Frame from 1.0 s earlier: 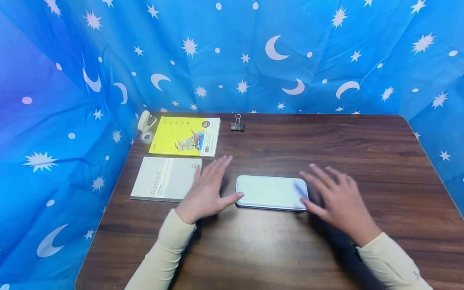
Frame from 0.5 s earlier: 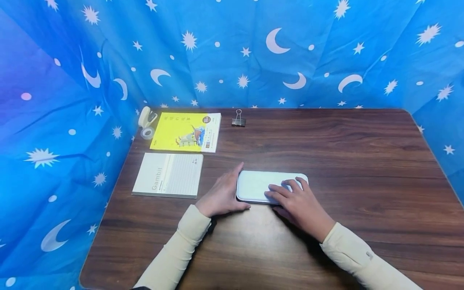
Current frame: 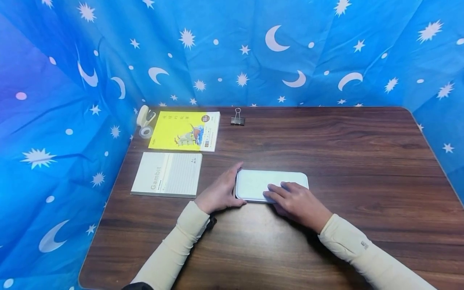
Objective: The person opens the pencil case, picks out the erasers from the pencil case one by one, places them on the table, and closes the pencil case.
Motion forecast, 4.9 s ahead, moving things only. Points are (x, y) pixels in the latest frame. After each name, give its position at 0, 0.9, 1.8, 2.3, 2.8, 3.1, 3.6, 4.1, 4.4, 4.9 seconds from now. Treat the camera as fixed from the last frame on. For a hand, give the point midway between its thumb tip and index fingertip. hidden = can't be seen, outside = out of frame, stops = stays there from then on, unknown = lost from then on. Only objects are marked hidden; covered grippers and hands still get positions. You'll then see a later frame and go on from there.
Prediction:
pale blue pencil case: (272, 186) (272, 186) (273, 185) (273, 177) stops
right hand: (273, 195) (279, 198) (314, 192) (312, 150) (304, 146) (302, 147) (310, 170) (307, 188) stops

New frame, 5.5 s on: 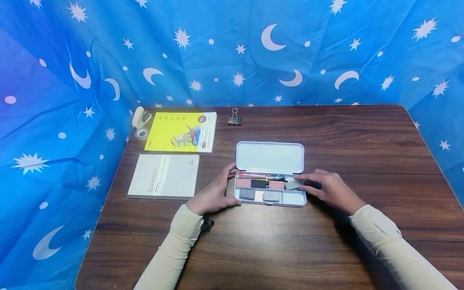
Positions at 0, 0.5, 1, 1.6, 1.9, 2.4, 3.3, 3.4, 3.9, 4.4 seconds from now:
gray-green eraser: (294, 184) (331, 170) (337, 161) stops
right hand: (303, 183) (341, 170) (347, 161) (335, 159) (289, 180) (283, 184) (285, 185) (286, 184) (286, 182) (287, 176)

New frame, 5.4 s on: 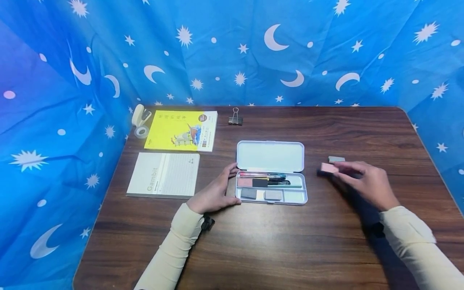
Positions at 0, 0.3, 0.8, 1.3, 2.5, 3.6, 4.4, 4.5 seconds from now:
pink eraser: (329, 168) (341, 172) stops
black eraser: (260, 183) (260, 183) (260, 183) (260, 183) (260, 182) (263, 182) (269, 183) (270, 182)
right hand: (337, 170) (349, 174) (344, 173) (272, 182) (268, 183) (271, 183) (277, 184) (279, 183)

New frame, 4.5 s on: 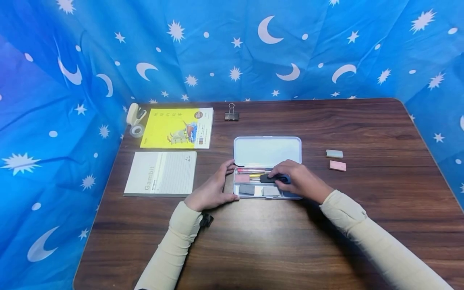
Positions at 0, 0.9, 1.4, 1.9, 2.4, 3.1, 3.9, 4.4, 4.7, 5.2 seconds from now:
black eraser: (268, 178) (339, 177) stops
pink eraser: (242, 178) (242, 178) (242, 178) (242, 178) (240, 177) (242, 178) (331, 190) (338, 188) stops
right hand: (277, 179) (348, 181) (298, 176) (246, 178) (247, 180) (249, 179) (339, 193) (343, 190) (288, 191) (255, 189)

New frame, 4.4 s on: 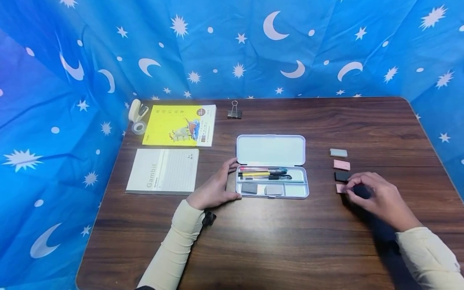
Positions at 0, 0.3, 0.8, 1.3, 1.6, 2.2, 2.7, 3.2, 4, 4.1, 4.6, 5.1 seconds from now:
dark gray eraser: (249, 187) (249, 187) (249, 187) (249, 187) (249, 187) (311, 167) (363, 154) stops
right hand: (348, 190) (292, 190) (258, 188) (257, 188) (257, 189) (324, 172) (375, 158) (358, 157) (285, 192) stops

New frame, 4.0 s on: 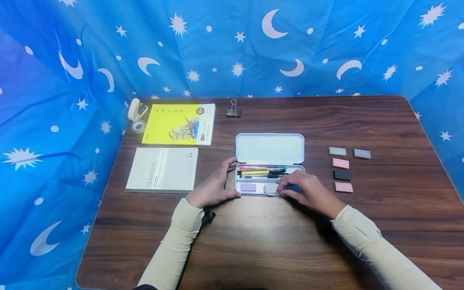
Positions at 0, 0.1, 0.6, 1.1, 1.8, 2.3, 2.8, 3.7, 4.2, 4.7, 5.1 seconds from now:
light gray eraser: (273, 188) (273, 188) (273, 188) (273, 188) (360, 164) stops
white eraser: hidden hidden hidden hidden (271, 190) (271, 190) (271, 190) (270, 189) (271, 188) (348, 173) (367, 181)
right hand: (283, 191) (284, 191) (285, 192) (286, 192) (372, 172) (374, 173) (346, 170) (278, 189) (281, 189) (359, 181) (379, 187)

